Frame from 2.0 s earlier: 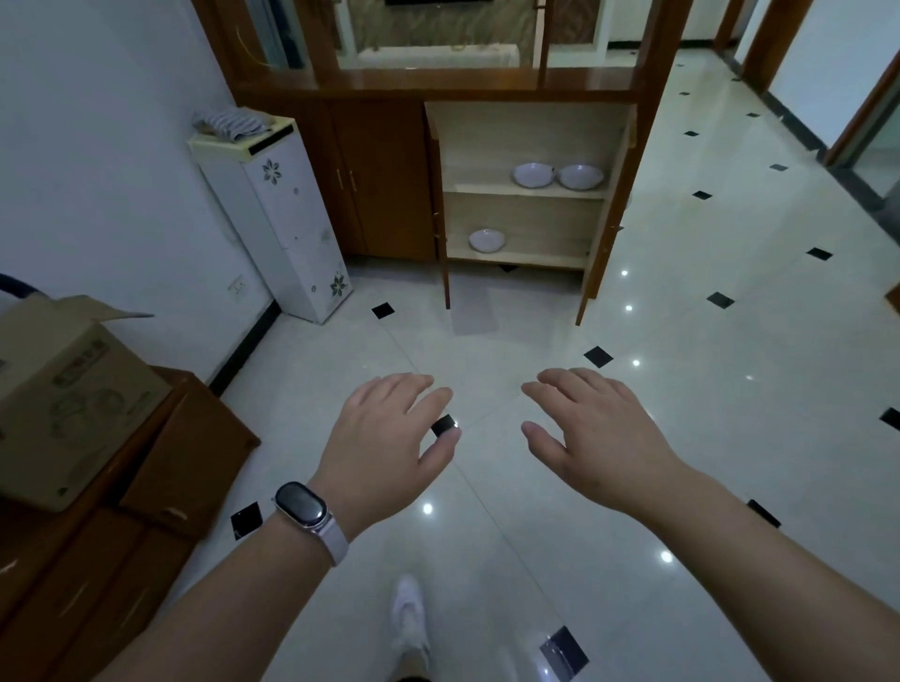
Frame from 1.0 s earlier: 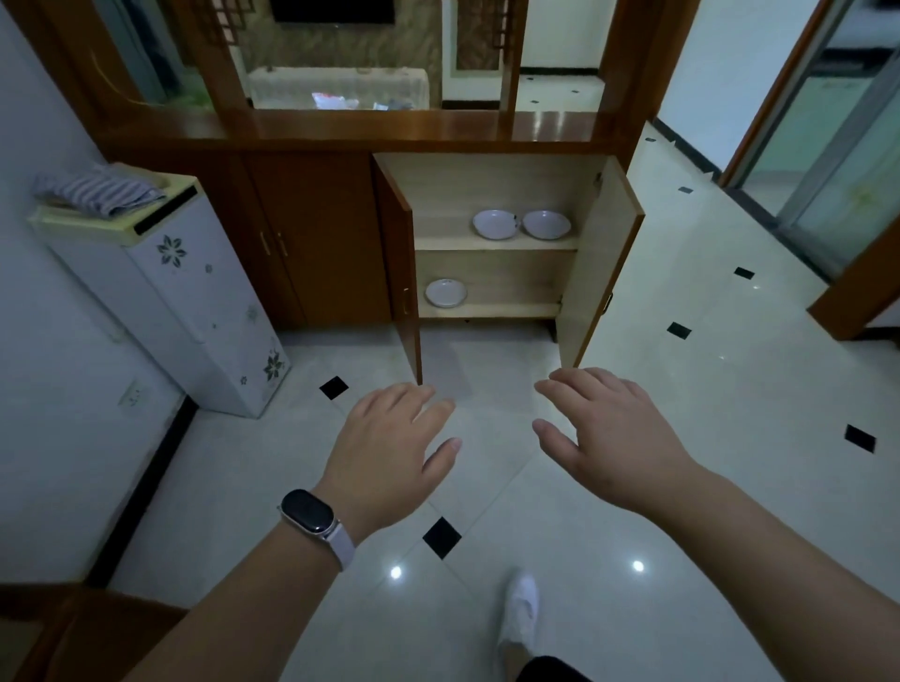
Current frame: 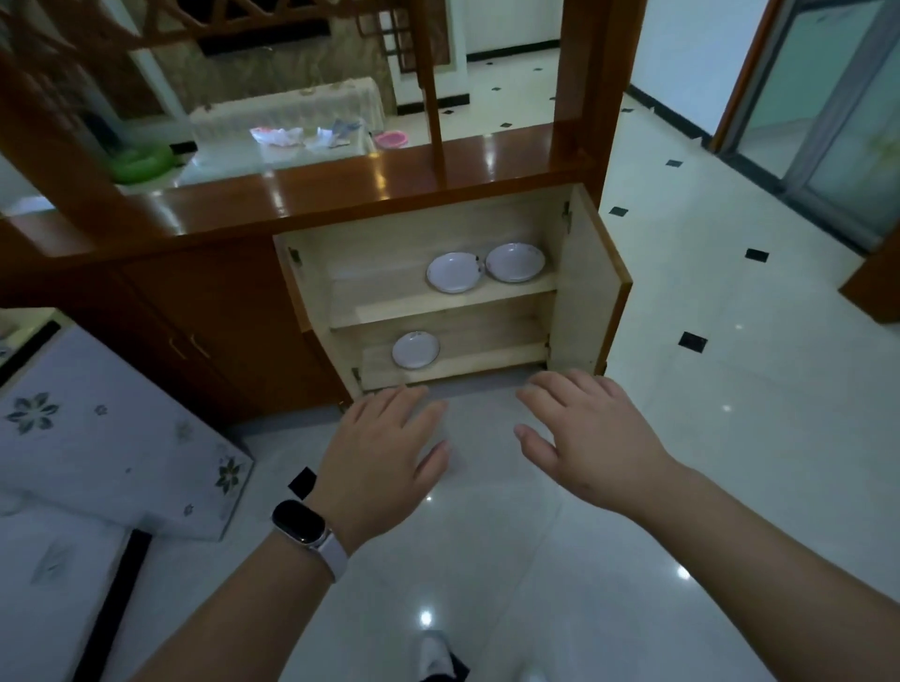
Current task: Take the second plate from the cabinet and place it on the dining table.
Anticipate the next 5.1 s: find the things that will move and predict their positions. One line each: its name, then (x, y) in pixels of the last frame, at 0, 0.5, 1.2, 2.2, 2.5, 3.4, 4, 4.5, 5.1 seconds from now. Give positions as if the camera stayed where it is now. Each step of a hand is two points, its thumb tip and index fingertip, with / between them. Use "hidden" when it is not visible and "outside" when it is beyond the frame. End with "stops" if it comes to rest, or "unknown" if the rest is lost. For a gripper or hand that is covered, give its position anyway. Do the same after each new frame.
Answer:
white plate with colorful cartoon rim: (454, 271) (454, 271) (454, 271) (454, 271) (454, 271) (455, 269) (459, 268) (476, 259) (490, 237)
left hand: (443, 443)/(435, 410) (405, 301)/(406, 291) (394, 253)/(397, 250) (437, 259)/(436, 263) (431, 281)/(431, 283) (434, 284)/(438, 280) (436, 288)/(436, 280) (450, 282)/(454, 268) (458, 259)/(466, 234)
right hand: (523, 430)/(531, 410) (466, 301)/(478, 298) (446, 245)/(457, 245) (479, 254)/(486, 253) (479, 272)/(487, 273) (469, 279)/(472, 277) (479, 282)/(481, 275) (499, 275)/(503, 262) (515, 266)/(516, 247)

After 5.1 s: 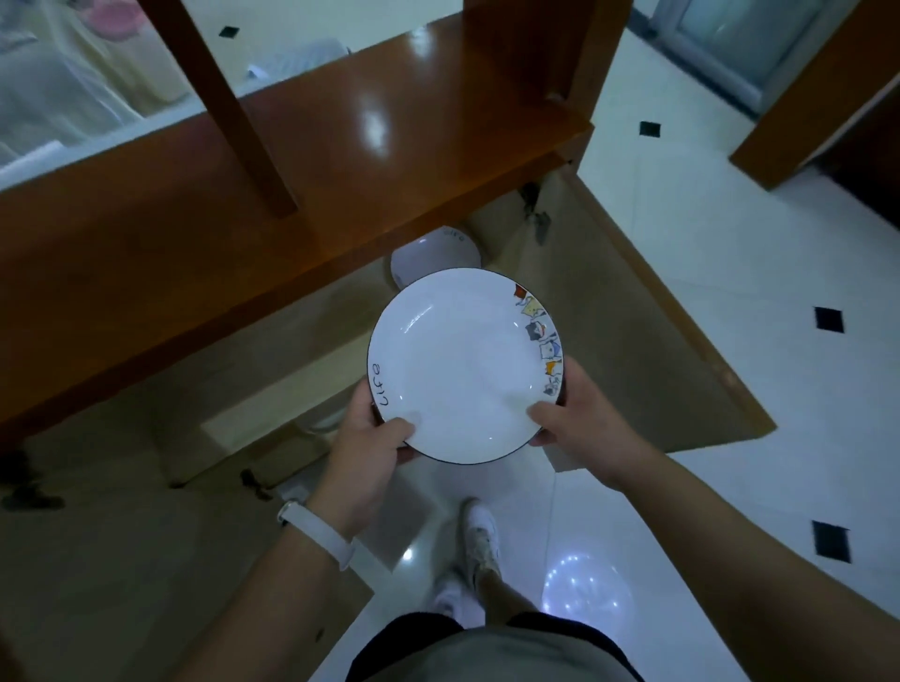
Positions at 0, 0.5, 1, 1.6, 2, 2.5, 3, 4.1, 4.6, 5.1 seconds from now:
white plate with colorful cartoon rim: (465, 366) (573, 452) outside hidden hidden hidden hidden hidden hidden hidden
left hand: (412, 424)/(409, 367) (473, 490)/(498, 425) outside/(841, 656) outside unknown
right hand: (531, 411)/(519, 368) (638, 542)/(644, 485) outside outside unknown

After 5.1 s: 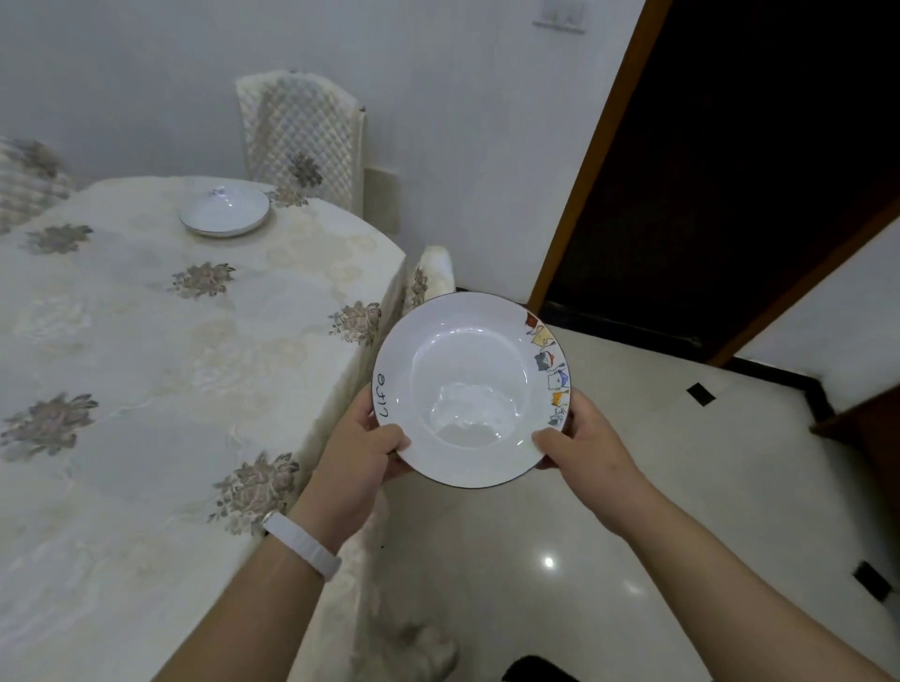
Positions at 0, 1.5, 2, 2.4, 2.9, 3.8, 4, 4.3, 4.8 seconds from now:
white plate with colorful cartoon rim: (471, 389) (455, 238) (362, 232) (306, 263) (282, 313) (284, 329) (275, 330) stops
left hand: (405, 442)/(414, 378) (442, 258)/(437, 220) (344, 253)/(329, 222) (300, 285)/(274, 260) (291, 329)/(262, 315) (288, 340)/(258, 334) (281, 343)/(264, 350) (311, 320)/(289, 322) (411, 340)/(389, 365)
right hand: (537, 435)/(524, 400) (511, 238)/(498, 221) (414, 223)/(400, 213) (356, 239)/(341, 231) (324, 277)/(309, 277) (318, 298)/(308, 295) (314, 283)/(304, 282) (307, 252)/(292, 257) (374, 287)/(350, 306)

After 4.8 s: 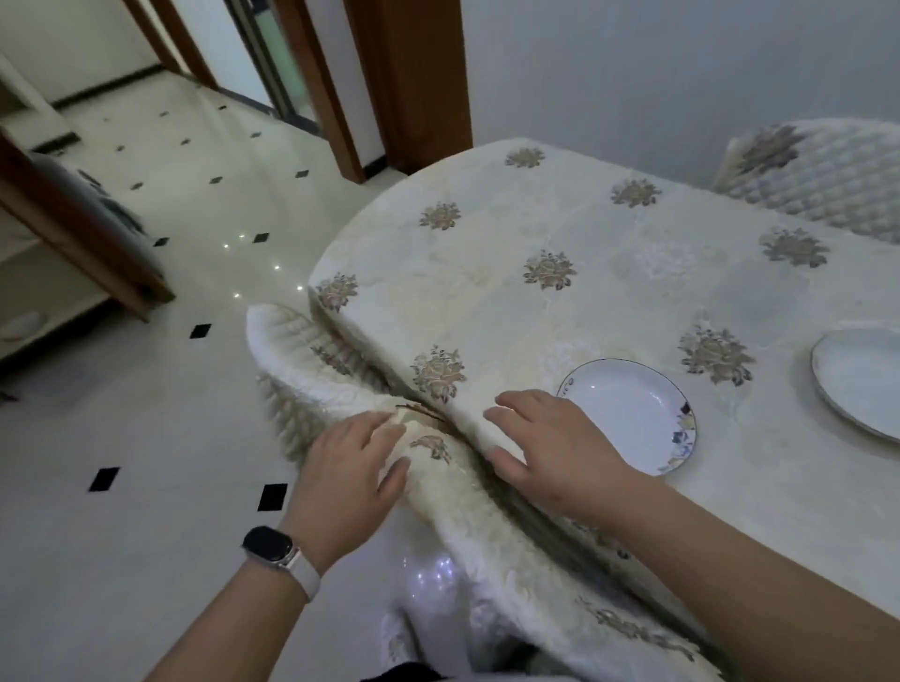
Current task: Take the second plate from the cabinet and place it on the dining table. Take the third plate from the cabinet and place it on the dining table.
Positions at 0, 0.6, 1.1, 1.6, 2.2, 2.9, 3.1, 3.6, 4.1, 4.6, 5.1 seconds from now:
left hand: (400, 461)/(397, 437) (93, 519)/(105, 492) outside outside outside outside outside outside outside outside outside
right hand: (496, 448)/(498, 425) (163, 485)/(188, 455) outside outside outside outside outside outside outside outside outside

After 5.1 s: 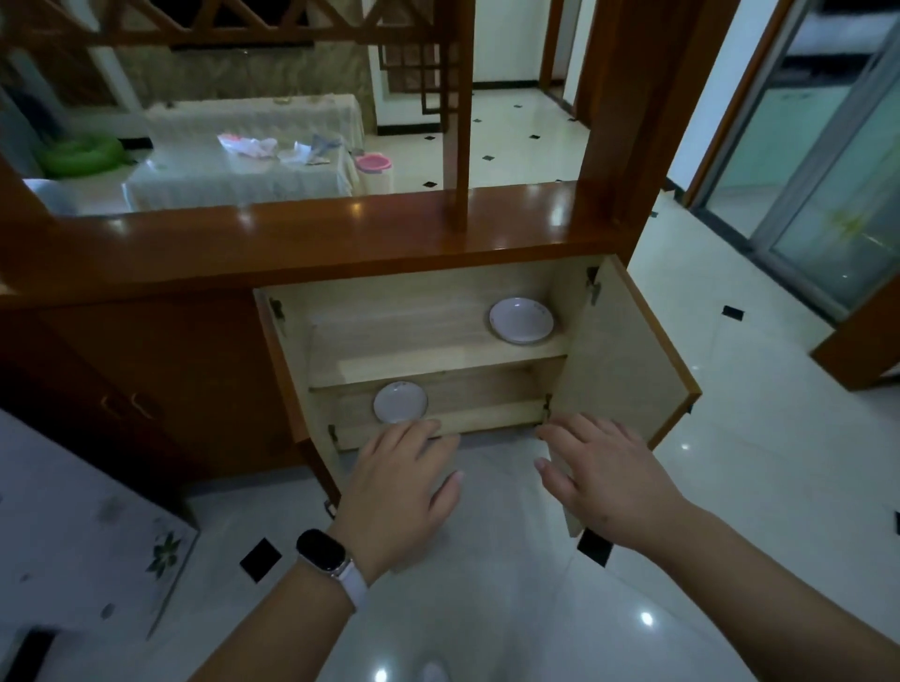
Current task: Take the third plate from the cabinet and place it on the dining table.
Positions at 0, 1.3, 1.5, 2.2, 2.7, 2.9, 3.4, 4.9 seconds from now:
white plate with cartoon cats and Life lettering: (520, 321) (520, 321) (520, 321) (520, 321) (520, 321) (521, 319) (522, 324) (583, 295)
left hand: (454, 473)/(447, 444) (496, 316)/(495, 311) (501, 314)/(499, 311) (497, 331)/(494, 329) (491, 333)/(489, 331) (494, 330)/(494, 325) (497, 328)/(500, 324) (537, 293)/(548, 267)
right hand: (541, 459)/(540, 439) (549, 306)/(550, 309) (552, 303)/(553, 307) (534, 335)/(540, 341) (533, 337)/(541, 341) (535, 334)/(538, 340) (538, 339)/(542, 333) (605, 317)/(619, 299)

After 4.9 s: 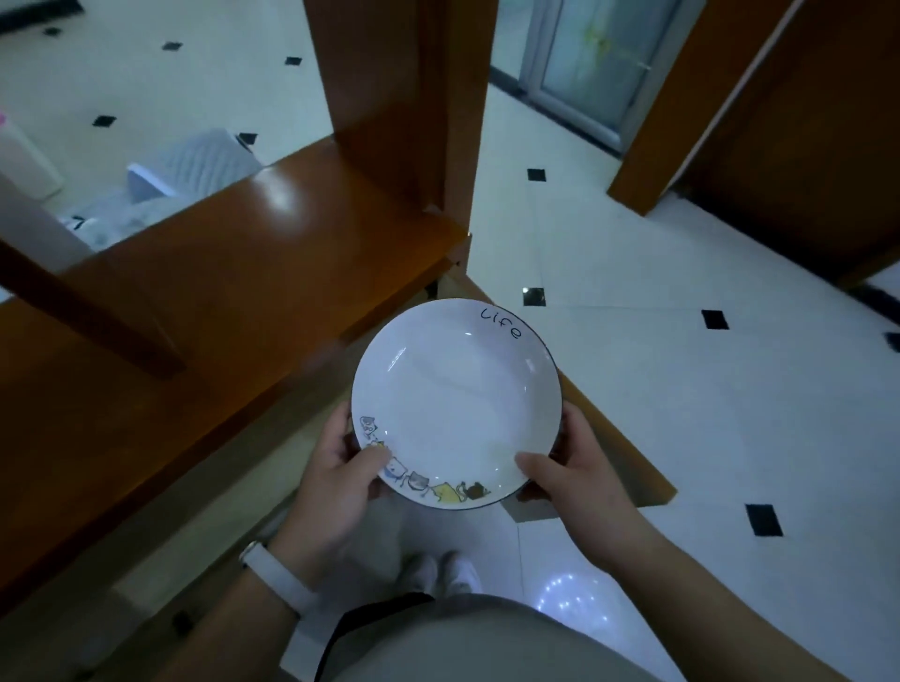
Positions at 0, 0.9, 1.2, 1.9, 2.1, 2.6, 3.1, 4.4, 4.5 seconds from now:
white plate with cartoon cats and Life lettering: (457, 404) outside outside hidden hidden outside outside hidden hidden
left hand: (388, 451)/(382, 394) (701, 488)/(769, 438) outside outside outside outside outside outside outside
right hand: (519, 460)/(524, 412) (891, 673)/outside outside outside outside outside outside outside outside

